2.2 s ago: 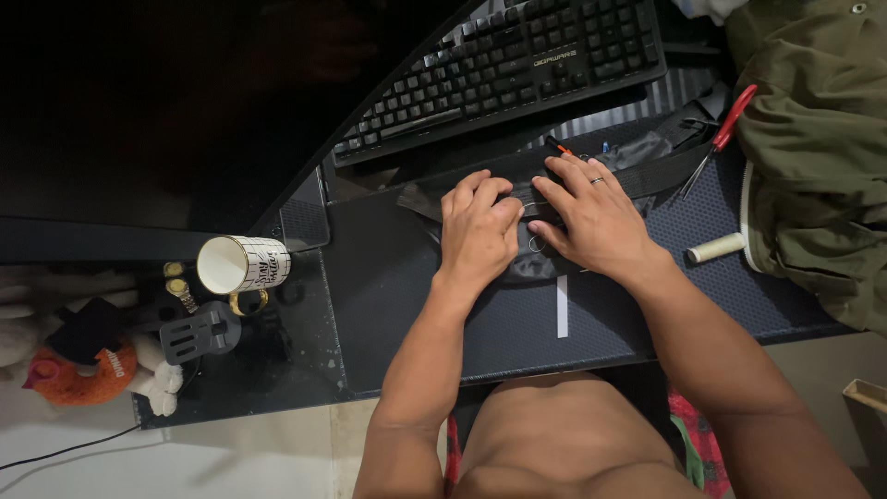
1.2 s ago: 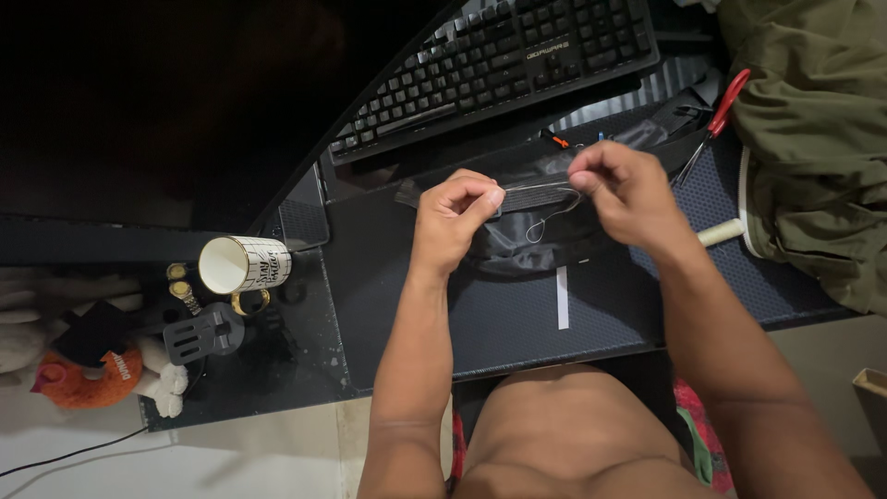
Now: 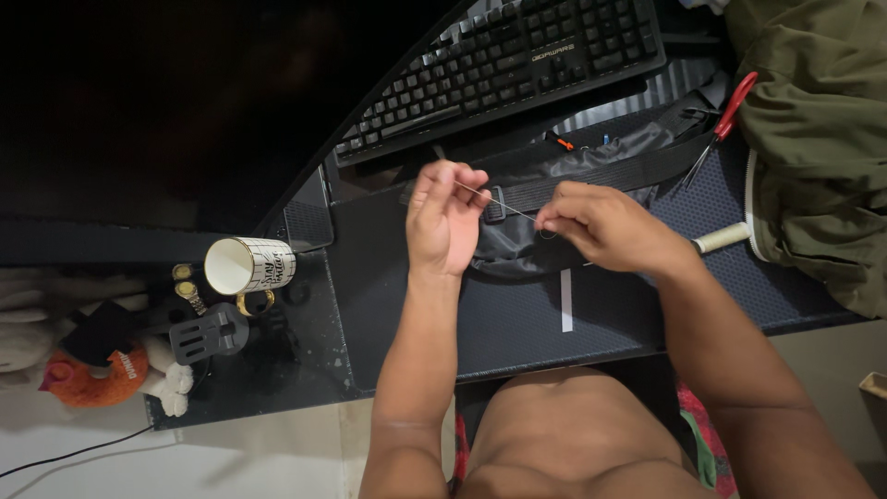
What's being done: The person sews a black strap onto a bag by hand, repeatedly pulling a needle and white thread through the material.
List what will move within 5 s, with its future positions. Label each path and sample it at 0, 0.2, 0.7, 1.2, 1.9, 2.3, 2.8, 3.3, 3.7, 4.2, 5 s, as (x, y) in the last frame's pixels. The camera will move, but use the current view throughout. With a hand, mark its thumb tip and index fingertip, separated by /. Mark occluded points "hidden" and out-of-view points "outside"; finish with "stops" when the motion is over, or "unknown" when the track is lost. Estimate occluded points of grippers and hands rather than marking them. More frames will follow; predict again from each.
black waist bag with strap: (527, 222) (527, 222) (527, 222) (527, 222) (527, 222) (527, 222) (524, 245) (558, 238) (567, 239) (561, 242) (563, 248)
needle with white thread: (496, 201) (497, 204) (520, 192) (503, 183) (525, 173) (477, 270) (506, 201) (533, 252) (544, 249) (534, 261) (522, 261)
left hand: (443, 172)/(450, 171) (421, 173)/(427, 170) (295, 216)/(288, 215) (245, 242)/(246, 233) (323, 196)/(324, 199) (310, 220)/(307, 223) (499, 201)/(500, 202) (516, 242)/(518, 236) (514, 242)/(529, 237) (506, 248)/(522, 245) (501, 247)/(519, 244)
right hand: (547, 229)/(541, 224) (560, 238)/(551, 236) (719, 166)/(705, 178) (709, 136)/(711, 136) (751, 128)/(759, 127) (691, 159)/(690, 155) (524, 212)/(519, 181) (537, 206)/(534, 195) (536, 210)/(528, 207) (533, 212)/(527, 212) (534, 228)/(530, 229)

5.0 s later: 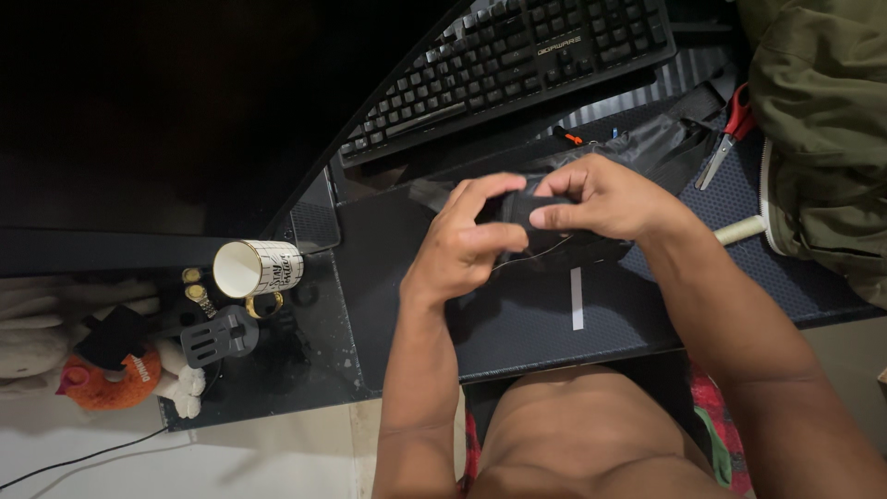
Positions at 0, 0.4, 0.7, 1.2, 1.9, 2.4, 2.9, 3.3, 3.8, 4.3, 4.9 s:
black waist bag with strap: (565, 241) (558, 233) (560, 229) (559, 230) (560, 230) (558, 230) (560, 232) (560, 234) (558, 237) (557, 241) (547, 242)
needle with white thread: (527, 256) (540, 219) (547, 211) (548, 210) (547, 211) (547, 213) (549, 213) (549, 213) (543, 216) (543, 205) (513, 210)
left hand: (505, 243)/(523, 239) (532, 221)/(529, 212) (541, 217)/(538, 205) (542, 216)/(542, 204) (543, 216)/(543, 205) (542, 217)/(542, 205) (544, 220)/(544, 209) (543, 218)/(541, 209) (530, 215)/(518, 209) (539, 213)/(536, 200) (470, 147)/(462, 145)
right hand: (538, 224)/(534, 225) (554, 178)/(556, 195) (566, 177)/(563, 190) (564, 187)/(558, 193) (556, 184)/(559, 195) (557, 191)/(560, 200) (559, 193)/(561, 203) (553, 200)/(551, 206) (551, 199)/(546, 205) (539, 209)/(539, 212) (516, 207)/(522, 211)

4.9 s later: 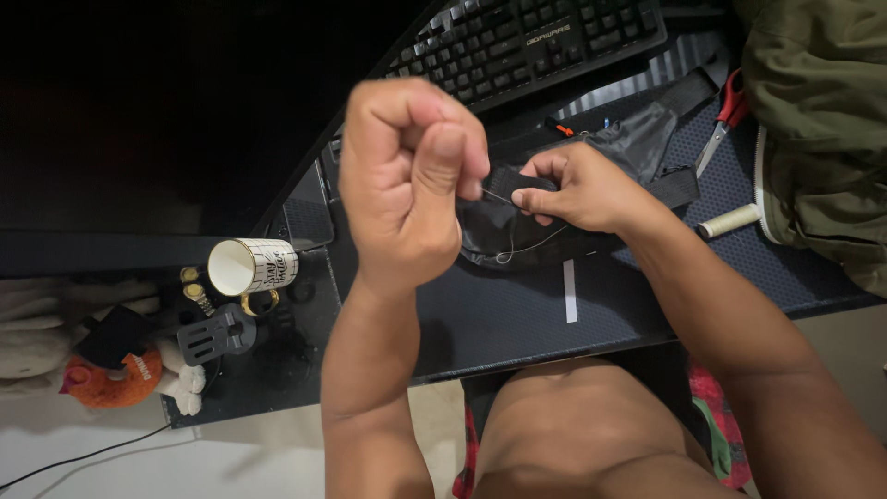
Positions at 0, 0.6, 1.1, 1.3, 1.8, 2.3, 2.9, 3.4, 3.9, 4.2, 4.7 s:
black waist bag with strap: (541, 233) (530, 209) (544, 205) (547, 201) (540, 201) (540, 203) (538, 202) (533, 211) (555, 225) (552, 226) (547, 224)
needle with white thread: (493, 195) (450, 250) (449, 322) (413, 377) (290, 447) (318, 402) (382, 369) outside (475, 316) (506, 214) (514, 209)
left hand: (447, 131)/(442, 131) (325, 215)/(321, 172) (422, 355)/(413, 339) (362, 429)/(354, 412) outside outside (480, 438)/(439, 468) outside (462, 286)/(457, 287) (497, 218)/(491, 216) (507, 220)/(504, 216)
right hand: (509, 198)/(516, 201) (514, 163)/(522, 143) (524, 148)/(524, 129) (528, 148)/(529, 131) (525, 146)/(526, 130) (529, 140)/(533, 127) (515, 160)/(520, 143) (517, 155)/(523, 137) (527, 162)/(531, 170) (536, 180)/(538, 185) (535, 185)/(540, 191)

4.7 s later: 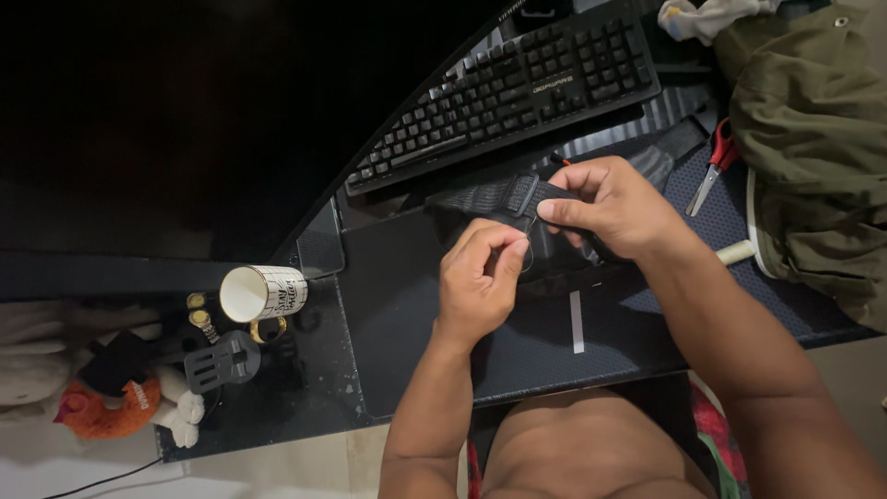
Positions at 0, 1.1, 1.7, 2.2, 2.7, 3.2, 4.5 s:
black waist bag with strap: (557, 245) (551, 249) (553, 250) (553, 253) (554, 254) (560, 254) (549, 226)
left hand: (522, 241)/(520, 236) (526, 233)/(524, 226) (526, 233)/(526, 227) (529, 233)/(527, 228) (528, 239)/(505, 233) (527, 227)/(524, 206) (457, 238)/(453, 231)
right hand: (546, 210)/(549, 215) (545, 211)/(548, 217) (542, 216)/(546, 222) (542, 219)/(541, 224) (542, 218)/(540, 221) (542, 216)/(544, 220) (536, 170)/(540, 156)

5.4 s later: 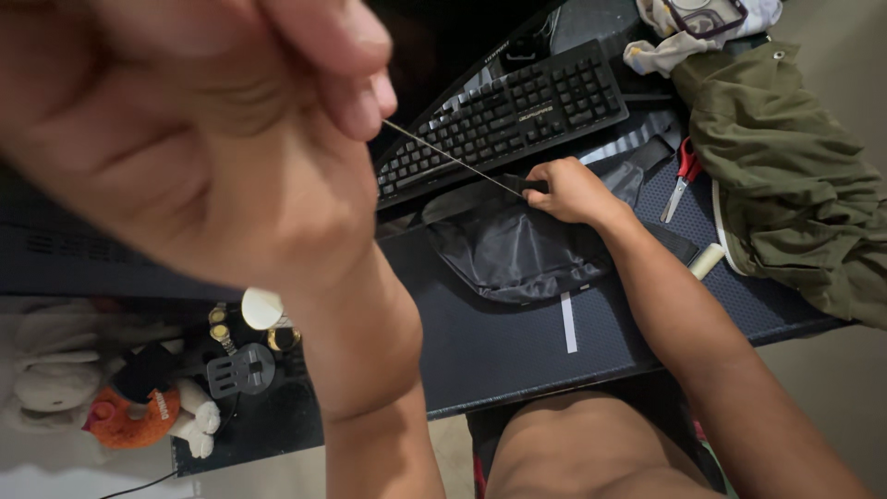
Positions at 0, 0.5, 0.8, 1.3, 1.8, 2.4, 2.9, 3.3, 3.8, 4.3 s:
black waist bag with strap: (527, 243) (534, 257) (538, 280) (534, 292) (550, 255) (551, 240) stops
needle with white thread: (443, 154) hidden hidden hidden (514, 197) (520, 209) stops
left hand: (179, 62)/outside (468, 24)/(447, 24) (592, 60)/(573, 41) (564, 38)/outside (491, 206)/(486, 198) (514, 224)/(513, 219) stops
right hand: (528, 197)/(531, 187) (530, 212)/(529, 199) (513, 216)/(507, 187) (507, 200)/(504, 171) (531, 201)/(534, 208) (532, 206)/(534, 208) (529, 210)/(530, 209) (530, 212)/(529, 210) (531, 214)/(529, 214) (530, 216)/(530, 205)

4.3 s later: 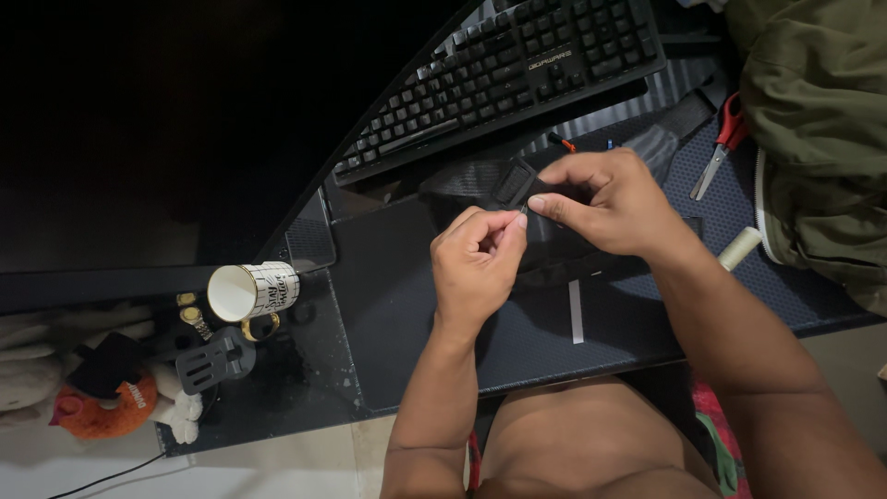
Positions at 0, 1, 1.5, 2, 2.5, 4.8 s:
black waist bag with strap: (557, 238) (561, 239) (551, 248) (546, 250) (549, 243) (564, 186)
needle with white thread: (524, 208) (531, 217) (514, 261) (514, 261) (526, 192) hidden
left hand: (522, 219)/(522, 217) (535, 230)/(530, 225) (482, 194)/(484, 187) (511, 211)/(520, 208) (532, 156)/(536, 163) unknown
right hand: (538, 204)/(538, 189) (541, 203)/(542, 189) (535, 228)/(533, 205) (534, 218)/(526, 200) (545, 218)/(538, 203) (541, 268)/(529, 261)

